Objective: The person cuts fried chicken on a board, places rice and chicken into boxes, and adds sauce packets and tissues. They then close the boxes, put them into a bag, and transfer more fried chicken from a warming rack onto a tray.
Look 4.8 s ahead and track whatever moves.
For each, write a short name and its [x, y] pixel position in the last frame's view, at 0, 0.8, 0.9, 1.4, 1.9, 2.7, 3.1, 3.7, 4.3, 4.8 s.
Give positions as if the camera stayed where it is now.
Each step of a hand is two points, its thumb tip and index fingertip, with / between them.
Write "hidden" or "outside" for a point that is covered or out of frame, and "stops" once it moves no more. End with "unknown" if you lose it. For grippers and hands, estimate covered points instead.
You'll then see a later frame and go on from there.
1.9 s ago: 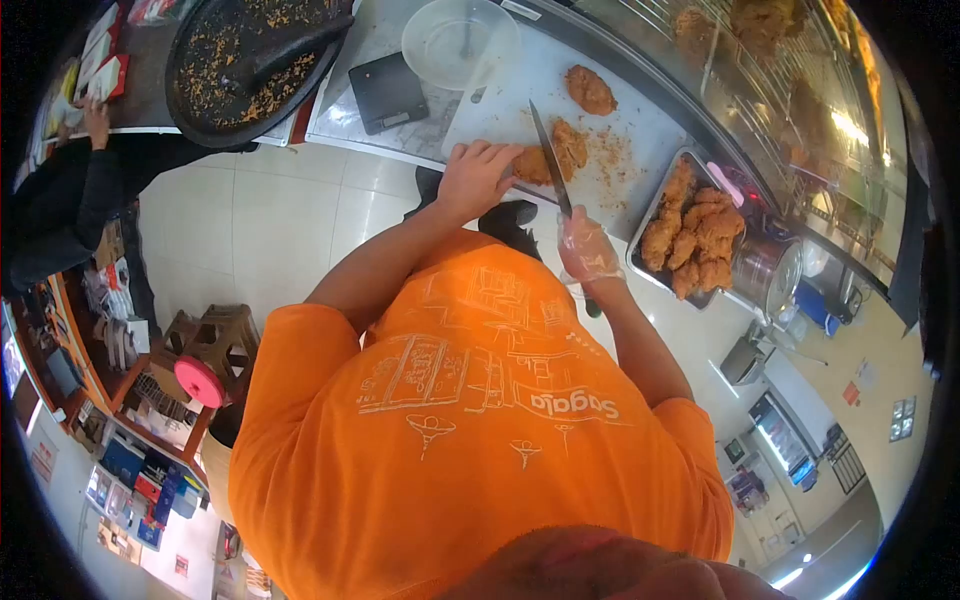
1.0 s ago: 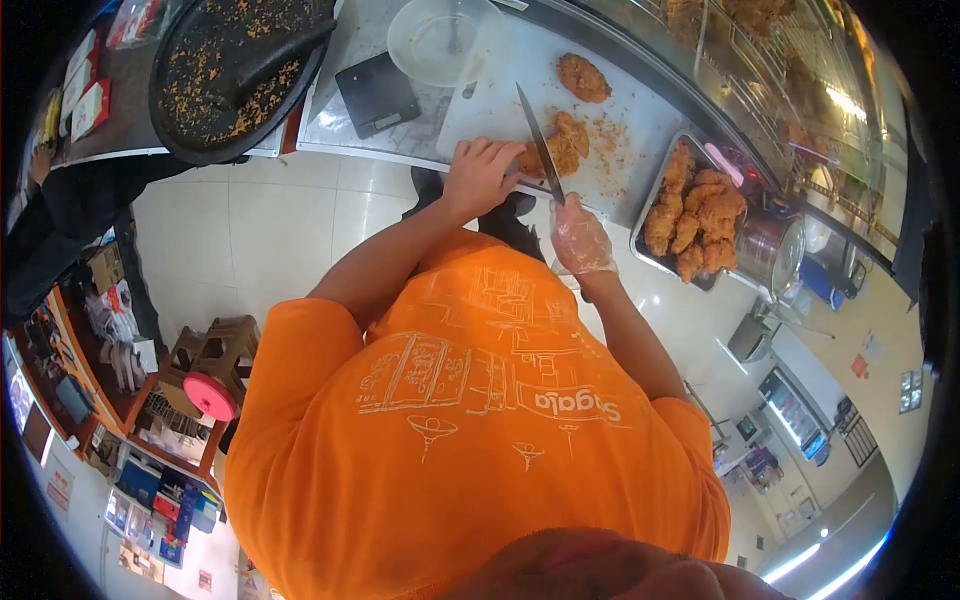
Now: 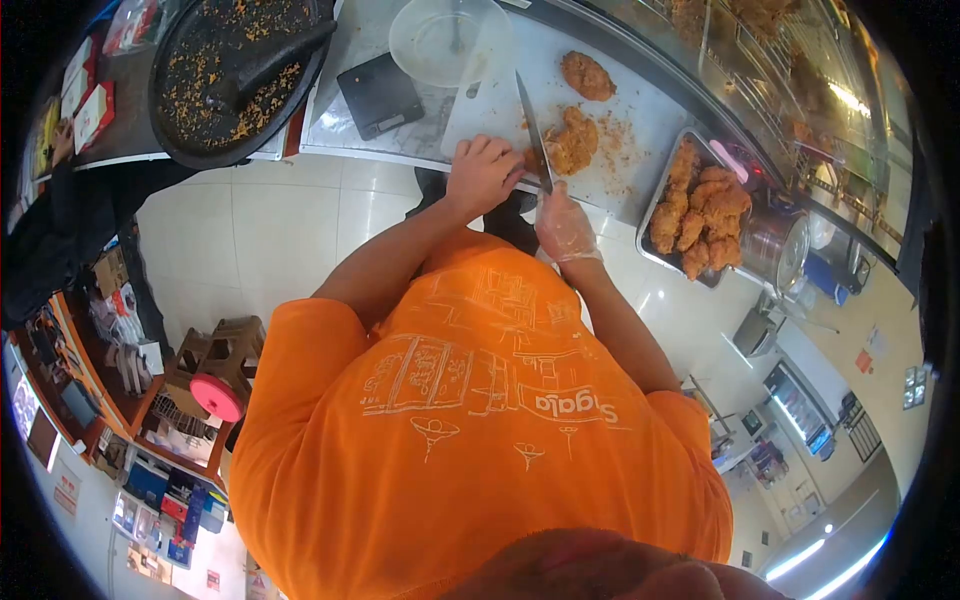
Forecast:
green-handled knife: [540, 153] [614, 176] [619, 172] [617, 162] [605, 165] stops
round steel pot lid: [794, 252] [794, 252] [794, 252] [794, 252] [794, 252] [795, 257] [843, 313] [770, 272] stops
white wrapped rice portion: hidden hidden hidden hidden hidden hidden hidden [764, 261] [762, 300] [696, 329]
left hand: [521, 173]/[521, 161] [523, 189]/[522, 178] [525, 185]/[520, 176] [532, 190]/[526, 180] [504, 250]/[494, 248] [663, 310]/[665, 308] [789, 291]/[796, 289] [761, 270]/[765, 247] [766, 302]/[767, 282] [700, 326]/[694, 315]
right hand: [542, 199]/[554, 198] [602, 217]/[618, 211] [605, 216]/[625, 207] [628, 205]/[642, 192] [686, 234]/[696, 221] [796, 261]/[799, 254] [843, 304]/[849, 298] [767, 268]/[767, 267] [811, 270]/[811, 259] [781, 239]/[778, 232]

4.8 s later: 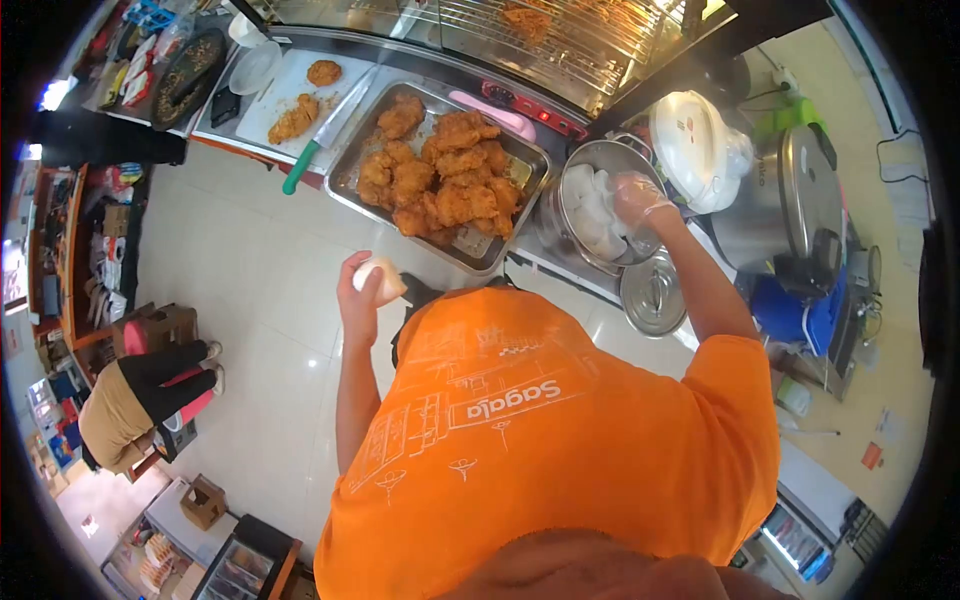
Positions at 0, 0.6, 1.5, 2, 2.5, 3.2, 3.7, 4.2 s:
white wrapped rice portion: [379, 280] [363, 258] [322, 282] [325, 287] [351, 269] [241, 302] [172, 296] [160, 219]
white wrapped rice portion: hidden hidden hidden hidden [629, 224] [305, 194] [206, 154] [143, 146]
left hand: [378, 271]/[369, 255] [303, 244]/[340, 234] [258, 298]/[286, 274] [271, 277]/[304, 258] [314, 250]/[335, 243] [214, 306]/[211, 296] [146, 295]/[145, 296] [137, 215]/[138, 215]
right hand: [618, 200]/[617, 197] [606, 241]/[610, 232] [618, 237]/[624, 229] [601, 256]/[611, 252] [630, 239]/[623, 202] [280, 173]/[267, 190] [175, 139]/[173, 162] [117, 144]/[123, 148]

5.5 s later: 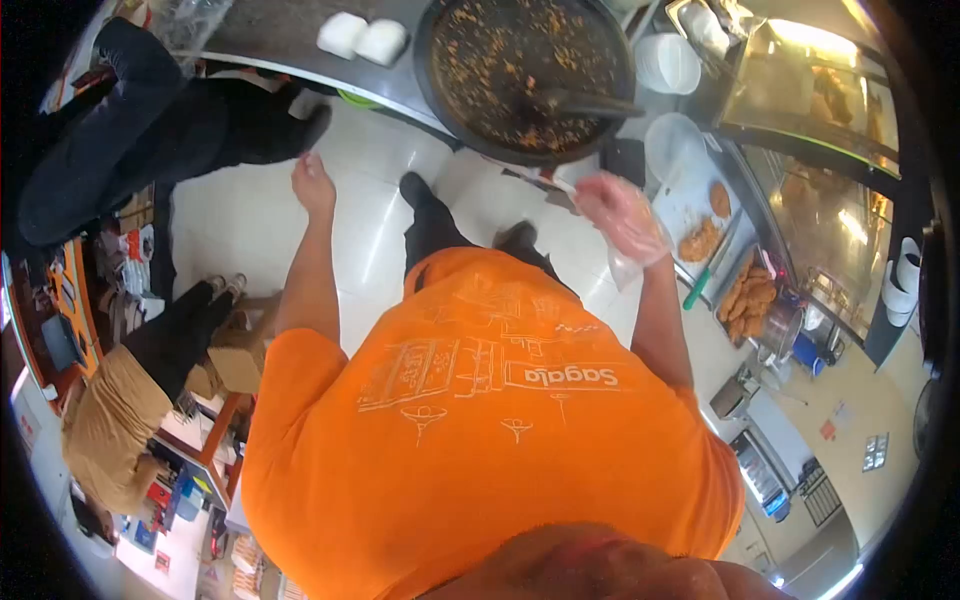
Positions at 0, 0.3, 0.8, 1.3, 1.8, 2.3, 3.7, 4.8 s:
orange and navy takeaway box: hidden hidden hidden hidden [587, 184] [569, 273] [544, 334] [533, 365]
left hand: [315, 154]/[311, 154] [395, 281]/[390, 281] [465, 344]/[459, 339] [494, 441]/[490, 442] [519, 362]/[510, 353] [591, 263]/[574, 252] [555, 347]/[555, 344] [532, 384]/[532, 375]
right hand: [585, 205]/[583, 192] [624, 263]/[627, 263] [612, 290]/[612, 283] [581, 217]/[582, 222] [584, 204]/[585, 203] [603, 291]/[606, 290] [551, 337]/[546, 325] [550, 315]/[543, 304]

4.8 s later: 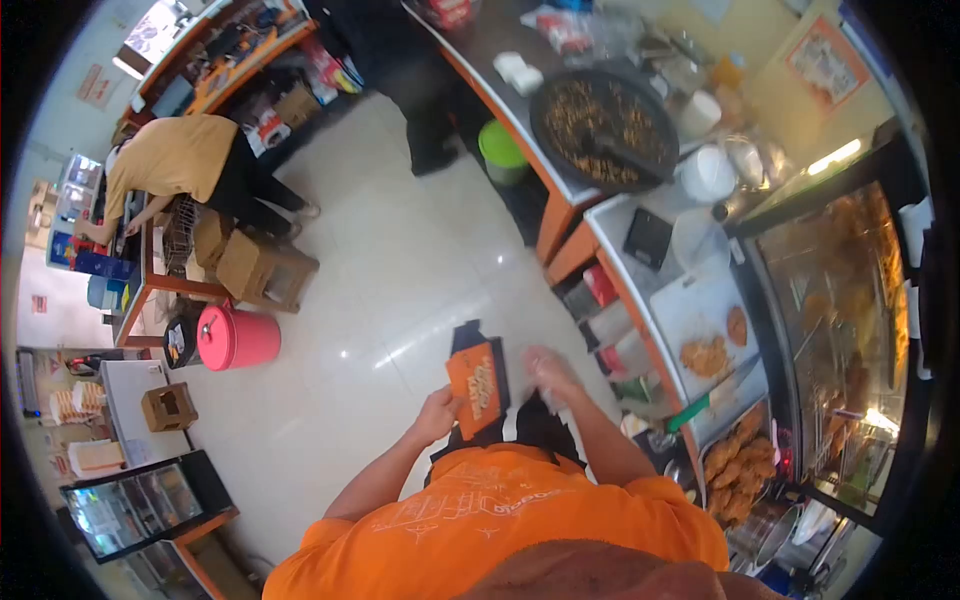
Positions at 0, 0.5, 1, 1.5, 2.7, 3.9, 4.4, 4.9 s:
white wrapped rice portion: [509, 64] [509, 64] [502, 56] [496, 48] [542, 44] stops
white wrapped rice portion: [526, 79] [526, 79] [526, 79] [526, 79] [532, 117] hidden [514, 137] [514, 137]
orange and navy takeaway box: [477, 384] [502, 266] [466, 117] [420, 56] [483, 42] stops
white takeaway box: hidden [469, 248] [543, 50] [553, 36] stops
left hand: [463, 395]/[469, 391] [488, 271]/[496, 266] [430, 98]/[442, 101] [399, 30]/[390, 21] [434, 17]/[429, 16] [422, 65]/[425, 74] [427, 151]/[427, 159] [405, 206]/[405, 207]
right hand: [524, 359]/[523, 353] [503, 252]/[508, 236] [575, 18]/[581, 28] [498, 49]/[501, 44] [511, 62]/[517, 50] [507, 56]/[514, 57] [474, 81]/[476, 81] [475, 129]/[488, 126]

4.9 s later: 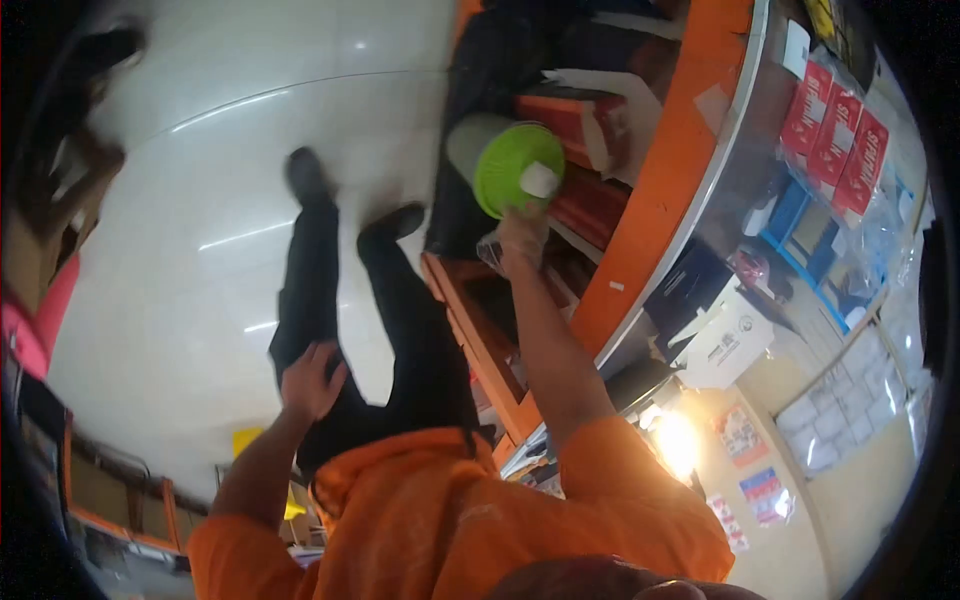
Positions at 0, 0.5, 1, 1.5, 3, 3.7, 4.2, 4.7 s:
long fried chicken cutlet: [582, 521] [582, 521] [582, 521] [582, 521] [582, 521] [539, 483] [529, 484] [522, 478]
white wrapped rice portion: [538, 180] [525, 162] [480, 355] [702, 494] hidden [697, 323] stops
orange and navy takeaway box: [693, 292] [693, 292] [693, 292] [693, 292] [733, 321] [729, 328] stops
left hand: [342, 366]/[333, 345] [328, 361]/[328, 345] [439, 339]/[451, 313] [688, 464]/[690, 421] [694, 308]/[686, 260] [493, 361]/[495, 329] [453, 418]/[444, 387] [534, 438]/[522, 414]
right hand: [514, 200]/[533, 198] [507, 156]/[533, 160] [479, 401]/[505, 324] [716, 499]/[743, 482] [715, 399]/[723, 373] [534, 476]/[538, 480] [513, 479]/[538, 474] [526, 470]/[532, 468]

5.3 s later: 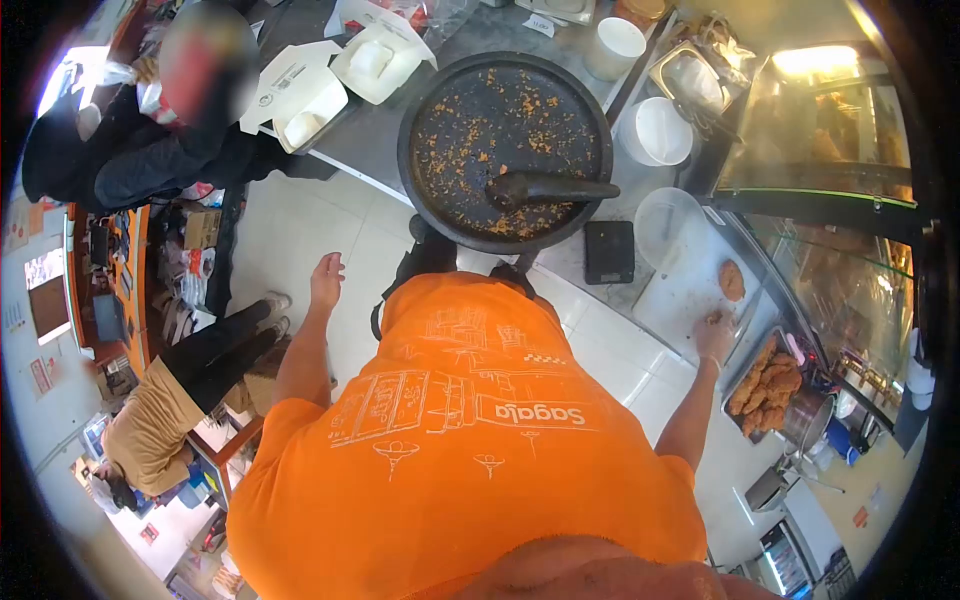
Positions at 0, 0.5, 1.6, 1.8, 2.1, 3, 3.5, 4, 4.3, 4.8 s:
green-handled knife: hidden hidden hidden hidden [738, 333] [720, 355] [707, 322] [714, 319] [705, 336] [704, 318]
long fried chicken cutlet: [711, 324] [727, 326] [380, 81] stops
small oval fried chicken cutlet: [730, 280] [730, 280] [730, 280] [730, 280] [730, 280] [721, 305] [706, 323] stops
left hand: [337, 258]/[340, 256] [338, 259]/[345, 259] [310, 261]/[316, 262] [324, 239]/[329, 235] [379, 231]/[388, 224] [711, 316]/[726, 292] [684, 332]/[696, 312] stops
right hand: [707, 316]/[720, 309] [738, 321]/[745, 313] [449, 55]/[459, 42] [639, 173]/[641, 178] [714, 355]/[720, 351] [718, 380]/[716, 380] [707, 357]/[708, 354] [714, 351]/[715, 350] [707, 368]/[708, 366] [706, 352]/[706, 349]

